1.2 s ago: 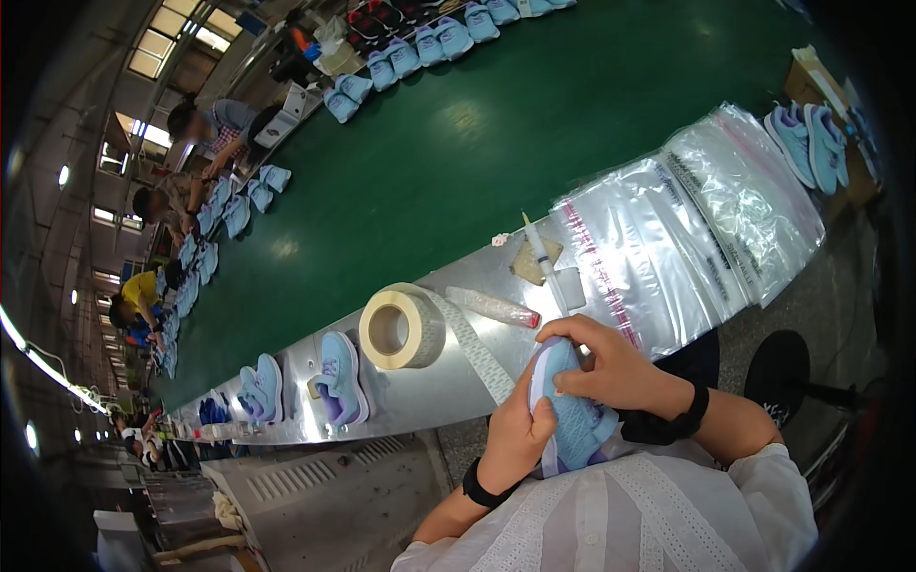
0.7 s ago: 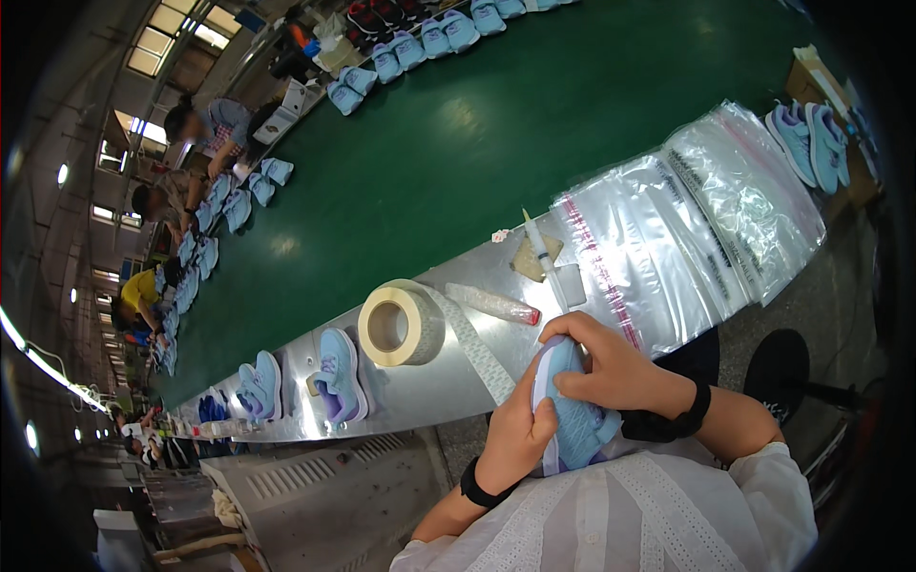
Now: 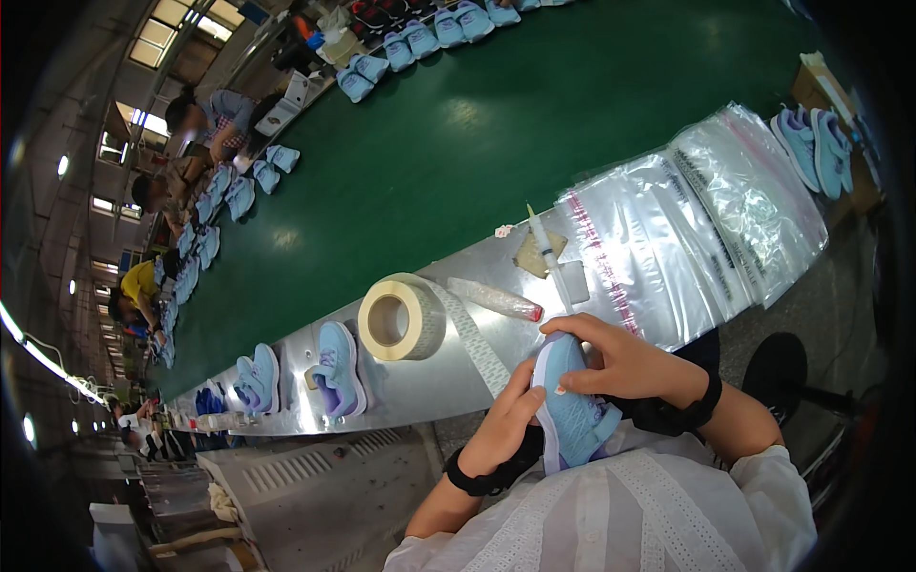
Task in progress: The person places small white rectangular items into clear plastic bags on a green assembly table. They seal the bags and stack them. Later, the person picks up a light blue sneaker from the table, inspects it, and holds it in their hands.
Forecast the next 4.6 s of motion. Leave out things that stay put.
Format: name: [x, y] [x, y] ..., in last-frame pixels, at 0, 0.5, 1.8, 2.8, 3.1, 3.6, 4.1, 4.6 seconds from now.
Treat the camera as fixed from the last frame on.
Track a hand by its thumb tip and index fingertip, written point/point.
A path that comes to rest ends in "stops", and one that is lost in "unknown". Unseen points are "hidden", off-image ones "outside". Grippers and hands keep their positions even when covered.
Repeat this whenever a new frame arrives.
light blue sneaker: [571, 406] [575, 404] [597, 328] [484, 291] [498, 318] [418, 456] outside outside
light blue sneaker: [338, 369] [338, 369] [338, 369] [327, 428] outside [462, 567] outside outside
left hand: [538, 393]/[549, 361] [552, 394]/[552, 357] [408, 410]/[374, 388] [369, 450]/[371, 454] [434, 562]/[446, 565] [478, 564]/[490, 564] outside outside
right hand: [564, 387]/[548, 331] [567, 377]/[549, 336] [593, 361]/[576, 334] [497, 323]/[507, 305] [532, 328]/[522, 317] [444, 468]/[448, 448] outside outside

